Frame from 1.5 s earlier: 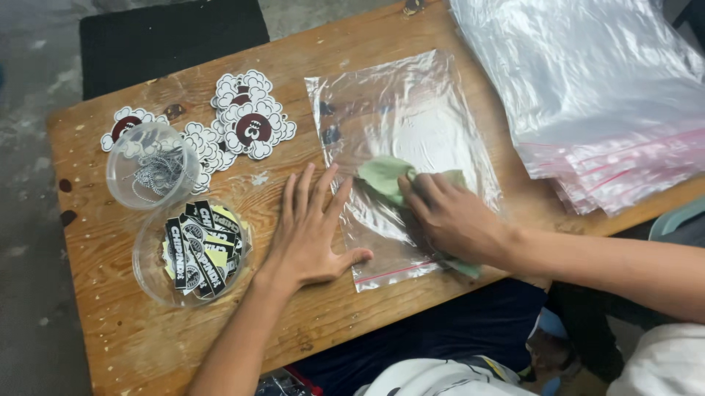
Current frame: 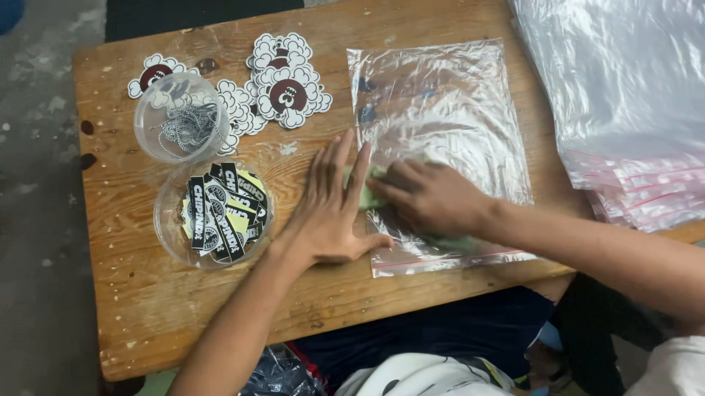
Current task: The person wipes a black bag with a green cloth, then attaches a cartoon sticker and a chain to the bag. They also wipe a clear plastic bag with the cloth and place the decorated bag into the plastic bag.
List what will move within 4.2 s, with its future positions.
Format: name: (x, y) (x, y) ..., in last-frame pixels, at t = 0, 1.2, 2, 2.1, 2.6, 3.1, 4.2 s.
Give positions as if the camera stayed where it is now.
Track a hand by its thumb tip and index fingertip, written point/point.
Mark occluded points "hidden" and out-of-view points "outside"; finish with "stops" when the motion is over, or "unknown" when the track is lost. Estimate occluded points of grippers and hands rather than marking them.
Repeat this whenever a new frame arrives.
green cloth: (410, 206) (479, 87) (404, 233) (390, 256) (380, 57) (512, 173) outside
clear plastic zip bag: (441, 156) (443, 162) (451, 157) (449, 153) (446, 159) (443, 158) (451, 183)
left hand: (396, 252)/(372, 146) (396, 239)/(385, 160) (381, 213)/(377, 153) (381, 217)/(379, 150) (394, 240)/(368, 149) (393, 237)/(397, 177) (351, 104)/(381, 118)
right hand: (395, 204)/(373, 186) (472, 98)/(482, 68) (390, 243)/(372, 216) (372, 265)/(360, 252) (369, 57)/(376, 40) (517, 185)/(527, 147) outside

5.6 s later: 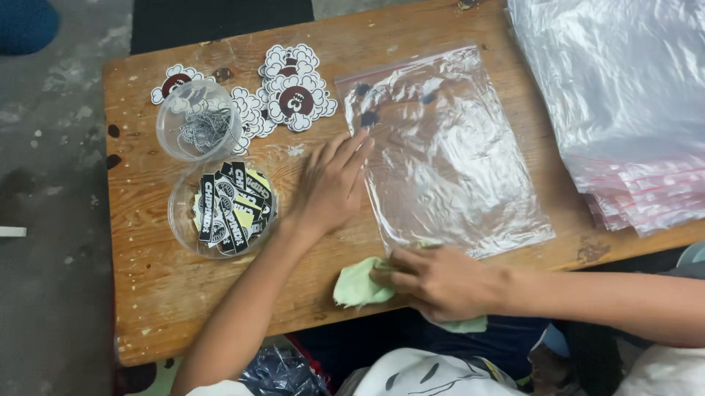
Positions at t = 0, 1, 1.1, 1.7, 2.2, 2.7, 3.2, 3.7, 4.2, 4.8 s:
green cloth: (397, 288) (393, 178) (394, 161) (423, 169) (422, 210) (500, 203) (402, 215) (368, 154) (413, 114) (476, 186)
clear plastic zip bag: (441, 154) (441, 162) (441, 161) (439, 159) (443, 165) (429, 163) (437, 166) (440, 161) (439, 164) (433, 164)
left hand: (363, 174)/(375, 144) (392, 249)/(375, 149) (392, 251)/(379, 151) (391, 251)/(386, 170) (388, 254)/(384, 177) (395, 252)/(388, 173) (389, 217)/(390, 172) (393, 259)/(374, 151) (393, 261)/(385, 169) (396, 262)/(386, 170)
right hand: (395, 297)/(379, 279) (386, 180)/(366, 161) (392, 161)/(375, 138) (421, 174)/(406, 141) (425, 221)/(410, 186) (503, 216)/(506, 177) (389, 207)/(376, 185) (367, 160)/(349, 130) (418, 122)/(410, 93) (487, 198)/(478, 157)

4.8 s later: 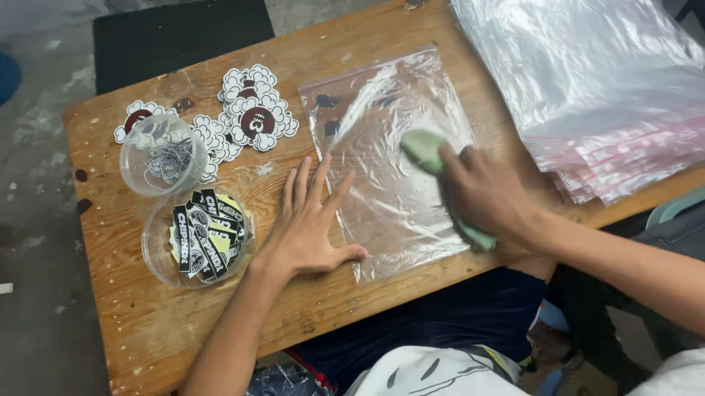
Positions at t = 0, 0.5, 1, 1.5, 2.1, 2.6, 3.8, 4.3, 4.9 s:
green cloth: (443, 178) (436, 227) (388, 235) (353, 173) (408, 95) (450, 197) (315, 109) (438, 144) (619, 78)
left hand: (372, 264)/(351, 176) (372, 263)/(352, 176) (356, 218)/(349, 174) (370, 275)/(339, 162) (370, 273)/(347, 175) (355, 219)/(349, 173) (365, 239)/(338, 161) (347, 220)/(359, 179) (370, 207)/(373, 201)
right hand: (456, 188)/(440, 150) (446, 230)/(427, 198) (379, 241)/(364, 221) (334, 173)/(321, 155) (414, 107)/(406, 77) (457, 203)/(447, 168) (300, 107)/(294, 88) (444, 155)/(441, 118) (632, 62)/(661, 13)

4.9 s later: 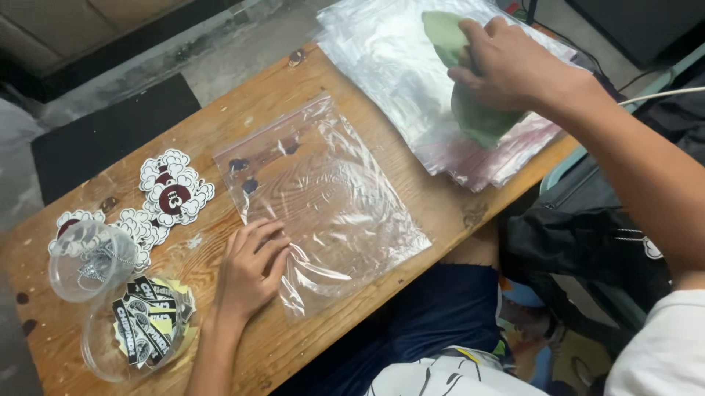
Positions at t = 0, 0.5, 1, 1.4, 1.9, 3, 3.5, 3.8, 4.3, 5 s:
clear plastic zip bag: (322, 204) (335, 229) (303, 193) (301, 198) (294, 194) (283, 182) stops
black bag with cartoon tag: (589, 242) (589, 242) (589, 242) (589, 242) (589, 242) (589, 242) outside outside (390, 246) (298, 253)
left hand: (288, 250)/(290, 244) (196, 211)/(211, 220) (200, 217)/(176, 208) (325, 290)/(311, 279) (313, 274)/(298, 271) (504, 250)/(490, 231) (640, 217)/(604, 192) (643, 164)/(605, 158) (336, 201)/(313, 185) (295, 201)/(291, 193)
right hand: (457, 71)/(466, 28) (406, 202)/(345, 159) (348, 168)/(353, 176) (344, 223)/(331, 193) (329, 245)/(337, 241) (690, 247)/outside outside outside (453, 224)/(443, 178) (309, 235)/(326, 180)

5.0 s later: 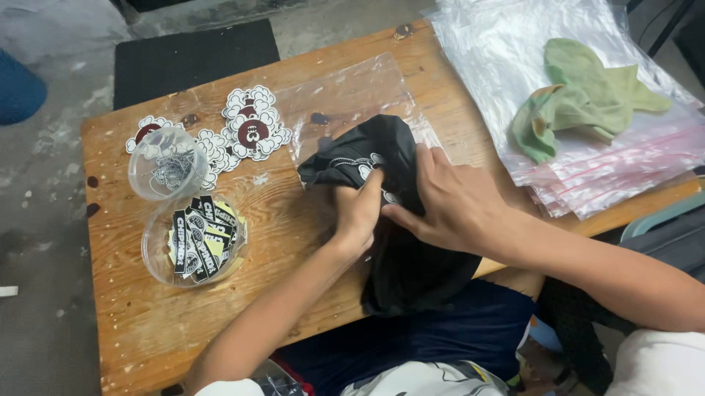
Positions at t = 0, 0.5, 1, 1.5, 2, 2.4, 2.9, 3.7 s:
clear plastic zip bag: (352, 121) (352, 121) (361, 152) (365, 143) (373, 132) (365, 120) (360, 121) (354, 122)
black bag with cartoon tag: (399, 218) (407, 216) (504, 237) (500, 276) (483, 259) (465, 251) (456, 236) (414, 231)
left hand: (382, 169)/(375, 161) (425, 172)/(408, 187) (386, 242)/(378, 229) (369, 217)/(371, 222) (391, 193)/(385, 200) (383, 189)/(377, 190) (392, 207)/(380, 187) (374, 230)/(360, 214)
right hand: (392, 205)/(422, 158) (415, 213)/(426, 171) (508, 201)/(495, 165) (517, 253)/(489, 208) (483, 233)/(503, 208) (469, 233)/(483, 200) (436, 203)/(471, 171) (450, 180)/(452, 128)

